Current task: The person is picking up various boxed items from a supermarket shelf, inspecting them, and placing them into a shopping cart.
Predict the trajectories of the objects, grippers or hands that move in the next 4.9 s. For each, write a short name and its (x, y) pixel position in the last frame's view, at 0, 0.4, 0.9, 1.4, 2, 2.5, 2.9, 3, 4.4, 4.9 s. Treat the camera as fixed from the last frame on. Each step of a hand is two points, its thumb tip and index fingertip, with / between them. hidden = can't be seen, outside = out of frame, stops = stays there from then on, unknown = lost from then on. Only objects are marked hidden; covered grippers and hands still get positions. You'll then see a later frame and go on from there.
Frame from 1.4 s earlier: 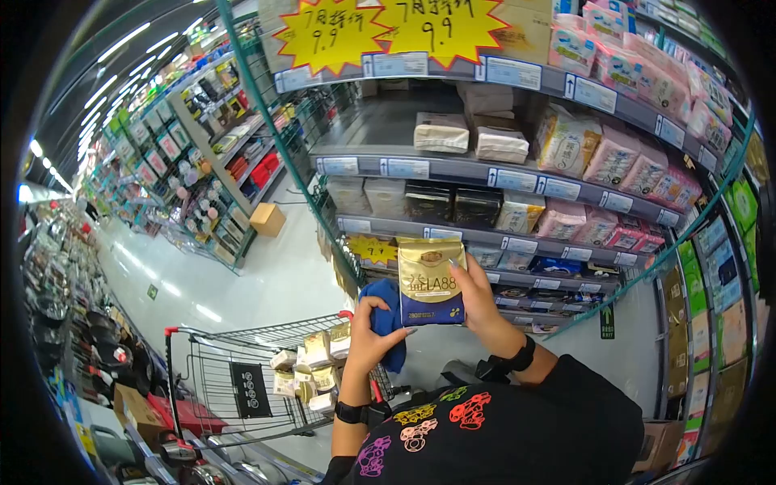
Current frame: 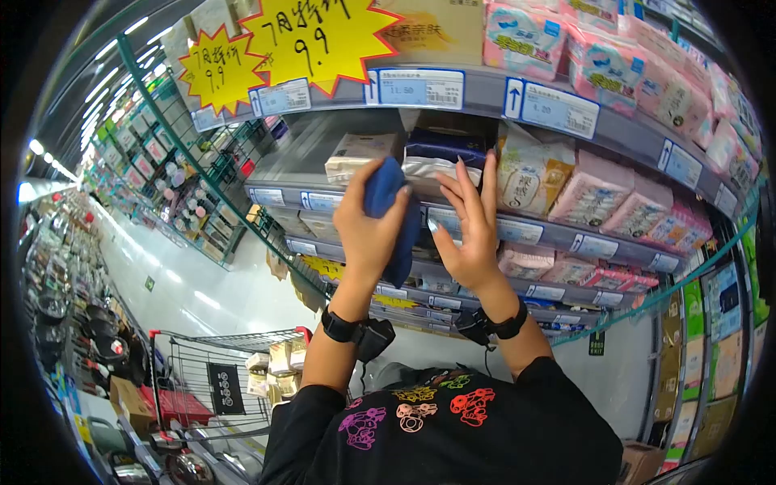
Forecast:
blue cloth: (390, 212) (403, 258) (357, 354) (302, 379) (323, 402) (318, 420) (309, 413) (303, 405) (384, 341) (429, 322)
gold and white sanitary pad pack: hidden hidden (281, 407) (281, 407) (280, 403) (288, 406) (282, 395) (272, 381) (357, 326) (372, 339)
left hand: (404, 189)/(381, 162) (411, 246)/(396, 218) (326, 336)/(342, 326) (275, 370)/(287, 362) (287, 404)/(268, 401) (298, 412)/(284, 400) (288, 402)/(281, 395) (278, 390)/(268, 378) (352, 338)/(359, 313) (355, 347)/(375, 328)
right hand: (439, 219)/(460, 162) (446, 263)/(444, 242) (351, 352)/(337, 326) (300, 372)/(298, 375) (303, 393)/(306, 392) (305, 413)/(306, 411) (285, 410)/(292, 405) (276, 398)/(286, 393) (383, 366)/(390, 296) (407, 358)/(397, 316)

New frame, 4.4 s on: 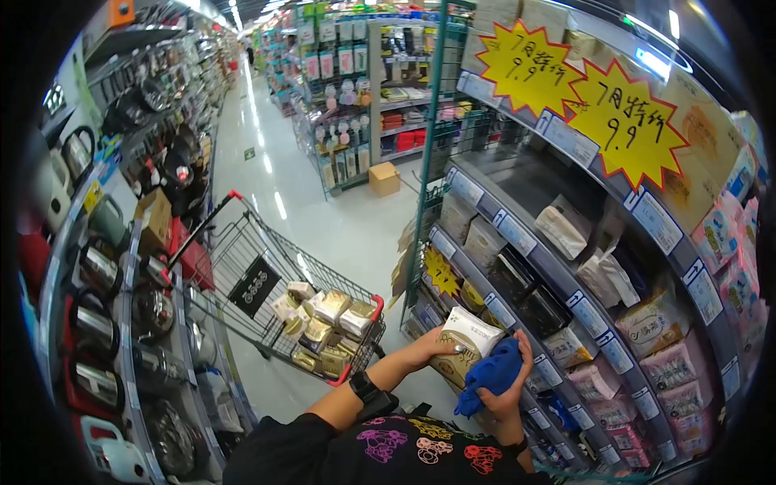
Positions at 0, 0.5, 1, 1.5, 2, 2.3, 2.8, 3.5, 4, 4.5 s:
blue cloth: (492, 371) (505, 378) (493, 401) (453, 353) (469, 372) (461, 383) (468, 369) (468, 373) (482, 329) (486, 334)
gold and white sanitary pad pack: (467, 343) (471, 361) (473, 363) (487, 368) (504, 366) (514, 365) (506, 371) (505, 365) (489, 362) (513, 345)
left hand: (459, 350)/(471, 333) (452, 357)/(475, 354) (469, 363)/(476, 344) (456, 337)/(444, 334) (474, 357)/(466, 346) (471, 370)/(464, 360) (466, 344)/(461, 334) (479, 338)/(479, 339) (488, 319)/(495, 308) (505, 313)/(510, 304)
right hand: (477, 389)/(521, 341) (465, 393)/(483, 355) (501, 409)/(501, 348) (494, 377)/(510, 350) (504, 367)/(520, 346) (517, 376)/(541, 349) (495, 382)/(514, 354) (494, 378)/(526, 350) (476, 386)/(491, 351) (484, 364)/(525, 334)

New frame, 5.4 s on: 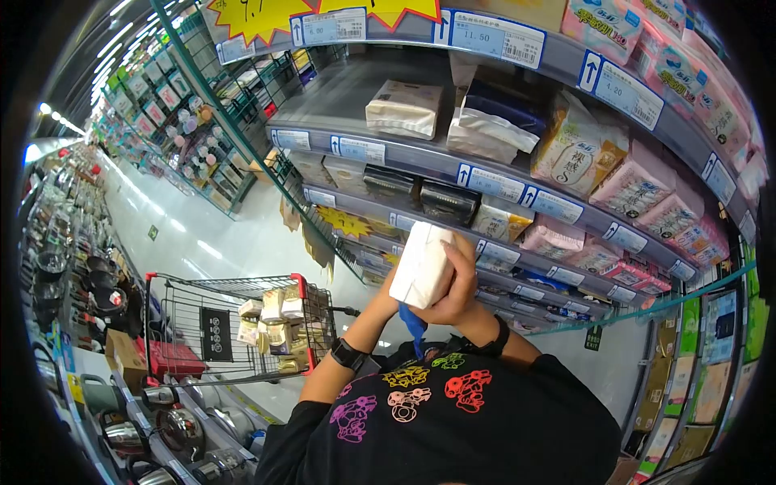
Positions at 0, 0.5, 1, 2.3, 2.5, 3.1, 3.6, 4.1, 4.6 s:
blue cloth: (413, 325) (370, 305) (368, 315) (329, 207) (331, 208) (352, 172) (349, 228) (361, 288) (295, 355)
gold and white sanitary pad pack: (427, 266) (422, 278) (396, 263) (383, 104) (393, 112) (407, 95) (413, 92) stops
left hand: (425, 268)/(423, 244) (371, 259)/(389, 244) (355, 270)/(365, 249) (353, 192)/(354, 125) (357, 190)/(361, 127) (367, 139)/(372, 92) (355, 216)/(364, 154) (353, 267)/(353, 243) (264, 356)/(281, 345)
right hand: (403, 297)/(444, 249) (413, 302)/(444, 270) (396, 297)/(443, 248) (377, 176)/(409, 105) (379, 174)/(421, 108) (405, 110)/(425, 85) outside (367, 373)/(374, 358) (289, 359)/(274, 346)

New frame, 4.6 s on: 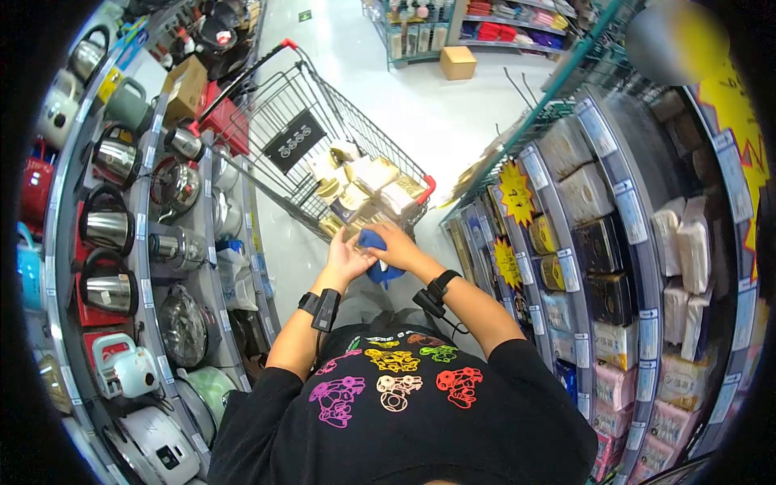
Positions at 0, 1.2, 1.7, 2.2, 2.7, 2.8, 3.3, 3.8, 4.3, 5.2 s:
blue cloth: (378, 255) (375, 255) (374, 260) (366, 279) (379, 282) (381, 272) (420, 229) (551, 285) (583, 317) (561, 343)
gold and white sanitary pad pack: hidden hidden hidden (368, 237) (329, 225) (322, 226) (361, 207) (510, 221) (544, 250) (571, 239)
left hand: (347, 225)/(368, 229) (400, 209)/(390, 217) (410, 210)/(407, 216) (388, 213)/(381, 223) (315, 229)/(324, 227) (308, 234)/(318, 229) (340, 218)/(356, 205) (478, 229)/(508, 214) (515, 261)/(542, 237) (538, 265)/(568, 194)
right hand: (370, 252)/(367, 227) (369, 259)/(379, 251) (369, 263)/(378, 248) (364, 286)/(366, 267) (370, 274)/(372, 258) (372, 264)/(375, 249) (428, 216)/(440, 205) (525, 289)/(577, 281) (559, 314)/(603, 312) (564, 334)/(593, 324)

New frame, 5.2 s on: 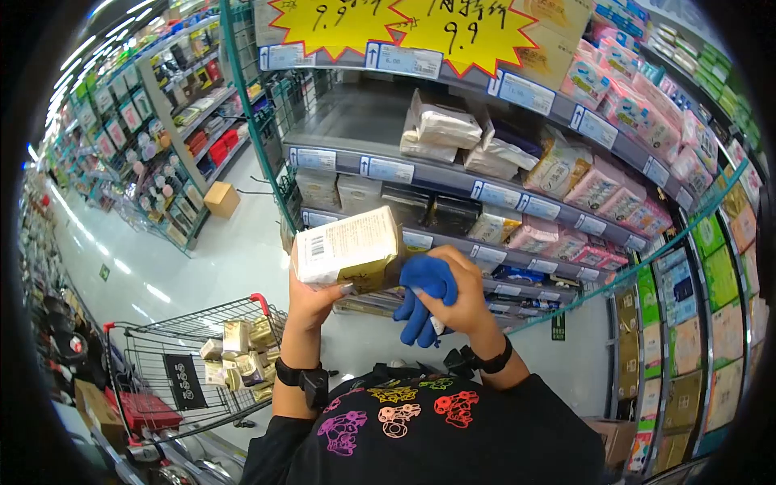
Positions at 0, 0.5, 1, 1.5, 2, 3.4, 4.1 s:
blue cloth: (424, 295) (457, 315) (453, 328) (469, 286) (440, 312) (433, 232) (401, 271)
gold and white sanitary pad pack: (349, 251) (402, 324) (417, 344) (427, 311) (419, 256) (381, 246) (377, 257)
left hand: (349, 288)/(321, 232) (370, 337)/(403, 281) (391, 350)/(425, 314) (392, 325)/(422, 272) (397, 257)/(368, 186) (370, 265)/(383, 239) (362, 259)/(360, 226)
right hand: (420, 289)/(424, 262) (446, 327)/(439, 299) (450, 347)/(440, 317) (459, 287)/(450, 262) (458, 251)/(428, 242) (422, 240)/(447, 213) (383, 291)/(405, 262)

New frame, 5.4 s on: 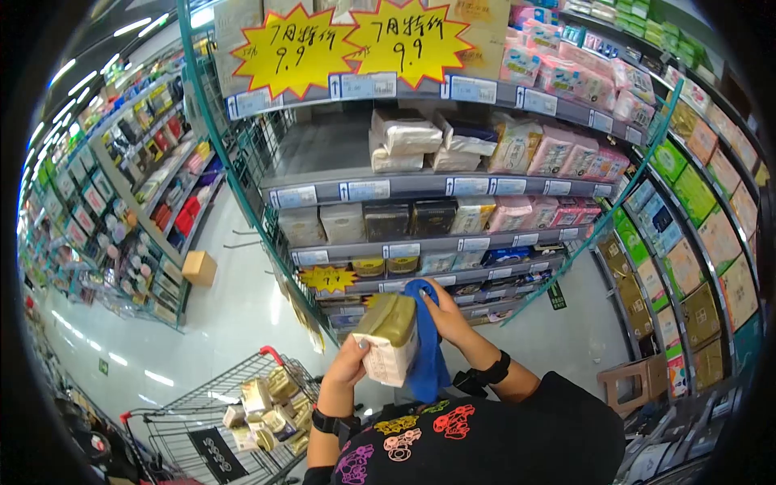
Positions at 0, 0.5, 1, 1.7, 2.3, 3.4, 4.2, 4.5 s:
blue cloth: (424, 343) (404, 359) (403, 351) (385, 393) (384, 324) (410, 344) (436, 247) (434, 211)
gold and white sanitary pad pack: (388, 338) (354, 343) (360, 352) (356, 359) (357, 353) (370, 338) (424, 182) (415, 147)
left hand: (364, 344)/(381, 317) (309, 333)/(341, 317) (324, 333)/(349, 325) (301, 333)/(302, 326) (357, 365)/(343, 327) (374, 350)/(351, 325) (423, 227)/(390, 175) (407, 169)/(384, 141)
right hand: (416, 296)/(411, 285) (381, 332)/(372, 302) (383, 328)/(375, 305) (361, 349)/(354, 335) (380, 324)/(381, 309) (416, 315)/(420, 290) (438, 217)/(453, 176) (432, 180)/(444, 143)

